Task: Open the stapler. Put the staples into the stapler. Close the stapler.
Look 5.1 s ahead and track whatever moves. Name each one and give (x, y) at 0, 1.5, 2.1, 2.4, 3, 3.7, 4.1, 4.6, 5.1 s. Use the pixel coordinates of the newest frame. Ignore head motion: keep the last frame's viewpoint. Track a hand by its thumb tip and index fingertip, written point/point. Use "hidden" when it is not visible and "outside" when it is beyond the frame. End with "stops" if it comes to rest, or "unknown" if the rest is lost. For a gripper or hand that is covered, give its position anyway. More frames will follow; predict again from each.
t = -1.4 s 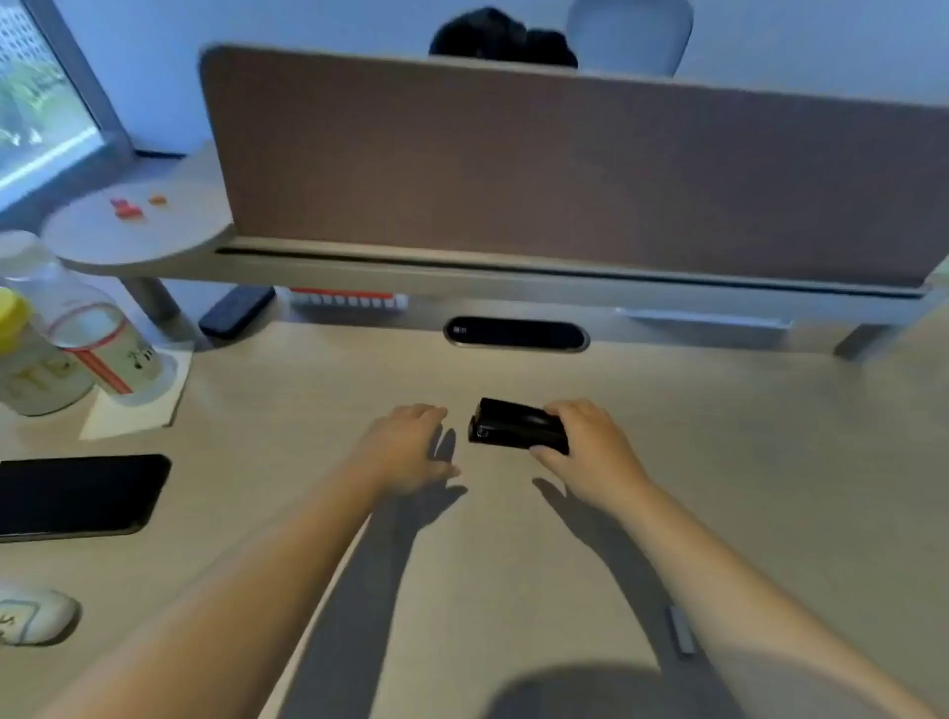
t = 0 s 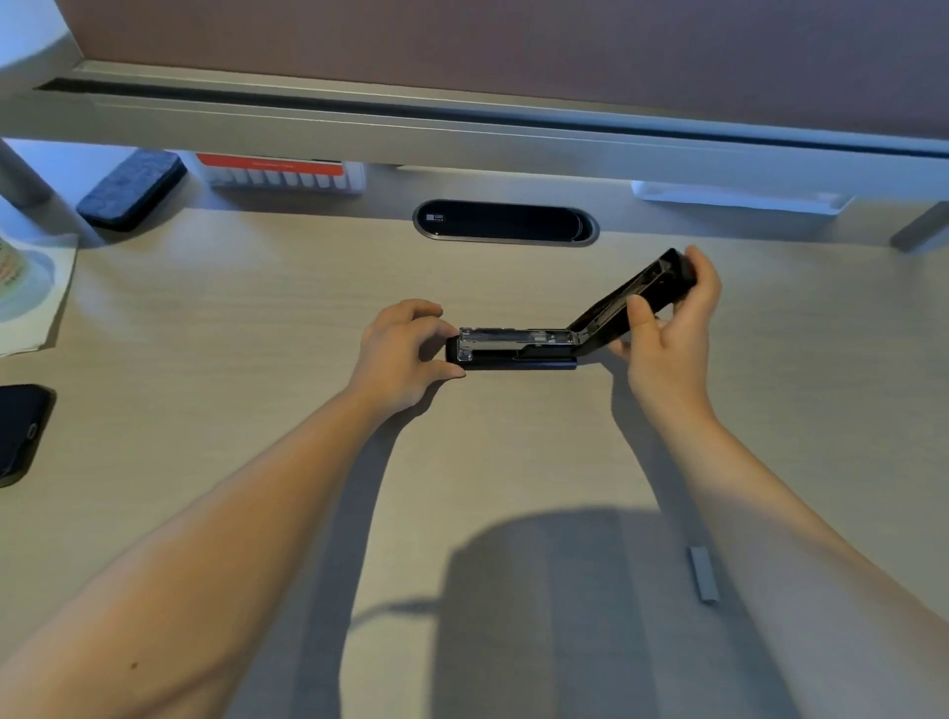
black stapler: (546, 345) (591, 564) (570, 640) (571, 644) (570, 645) (562, 641) (605, 659) (610, 653) (581, 660)
silver strip of staples: (703, 574) (604, 605) (536, 646) (540, 646) (539, 653) (521, 647) hidden hidden hidden
left hand: (460, 367)/(453, 330) (493, 584)/(482, 528) (490, 659)/(487, 597) (493, 663)/(485, 598) (492, 664)/(486, 596) (493, 663)/(487, 595) (491, 666)/(489, 608) stops
right hand: (636, 296)/(681, 244) (628, 628)/(616, 594) (560, 660)/(547, 618) (562, 660)/(550, 617) (559, 670)/(545, 624) (542, 680)/(537, 632) (640, 670)/(681, 602) (729, 657)/(844, 597) (598, 661)/(602, 591)

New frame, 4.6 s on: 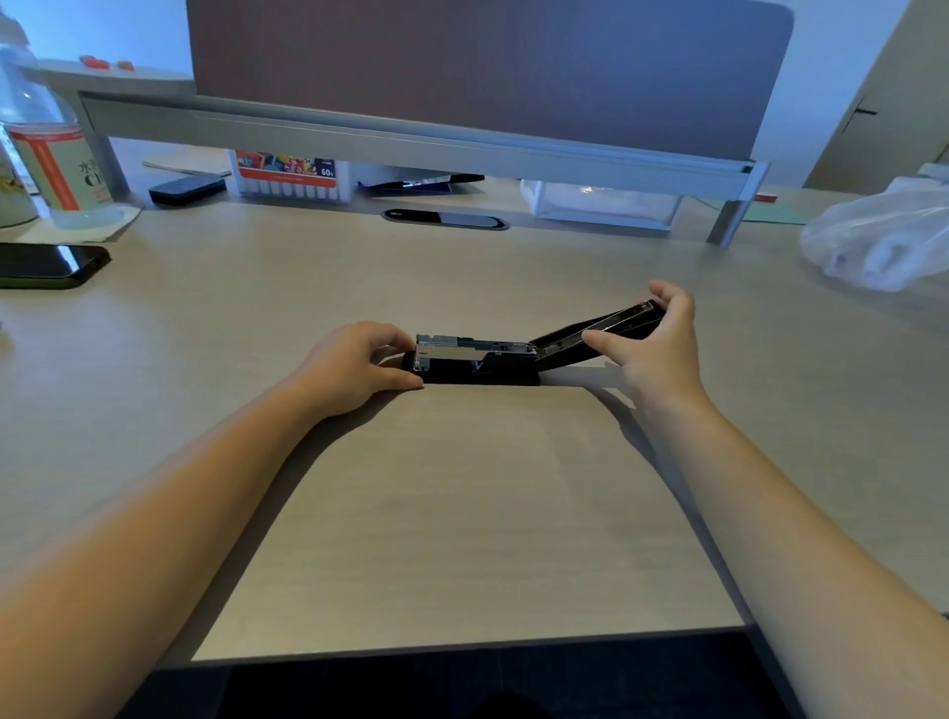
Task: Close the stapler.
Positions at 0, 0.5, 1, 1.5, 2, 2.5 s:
black stapler: (512, 360) (488, 349) (465, 346) (475, 351) (475, 351) (458, 279)
left hand: (424, 371)/(424, 346) (423, 370)/(423, 346) (427, 369)/(425, 343) (440, 318)/(427, 336) (432, 378)/(417, 349) (425, 296)/(412, 287)
right hand: (583, 329)/(643, 283) (490, 310)/(486, 255) (462, 351)/(464, 296) (491, 375)/(502, 330) (507, 374)/(517, 333) (485, 293)/(496, 269)

